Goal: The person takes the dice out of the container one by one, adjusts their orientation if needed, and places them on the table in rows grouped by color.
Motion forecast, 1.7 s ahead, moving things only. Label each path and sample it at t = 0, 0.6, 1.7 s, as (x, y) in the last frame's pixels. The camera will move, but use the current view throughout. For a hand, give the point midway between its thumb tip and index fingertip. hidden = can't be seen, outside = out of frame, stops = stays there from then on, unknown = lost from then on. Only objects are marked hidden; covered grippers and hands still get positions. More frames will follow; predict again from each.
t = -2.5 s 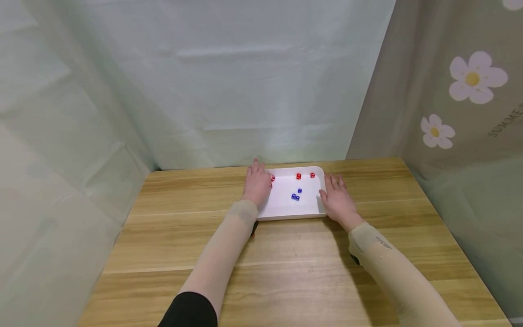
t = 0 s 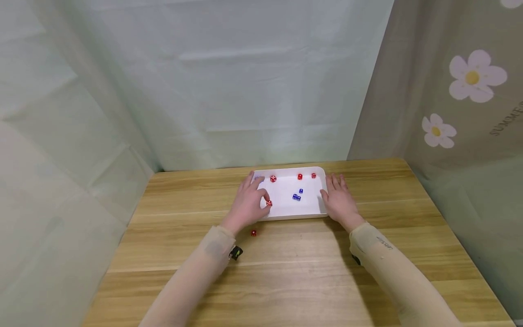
red die with white pips: (269, 203) (266, 217) (260, 231)
left hand: (259, 206) (257, 221) (250, 233)

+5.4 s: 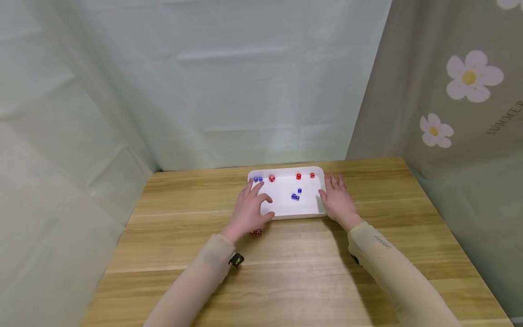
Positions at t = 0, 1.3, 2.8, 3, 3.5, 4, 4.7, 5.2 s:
left hand: (263, 209) (264, 184) (262, 183) (262, 182) (262, 182) (262, 182) (263, 184) (267, 185)

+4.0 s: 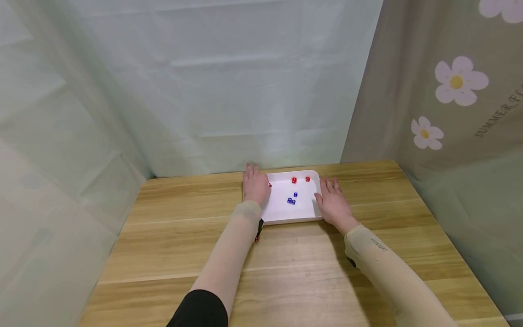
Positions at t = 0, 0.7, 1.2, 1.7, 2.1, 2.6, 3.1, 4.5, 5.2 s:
red die with white pips: (270, 185) (271, 185) (273, 185) (271, 188) (269, 194) (268, 205) (267, 218) (263, 236) (262, 237)
left hand: (257, 186) (259, 189) (263, 189) (262, 192) (259, 198) (258, 210) (258, 222) (252, 240) (251, 241)

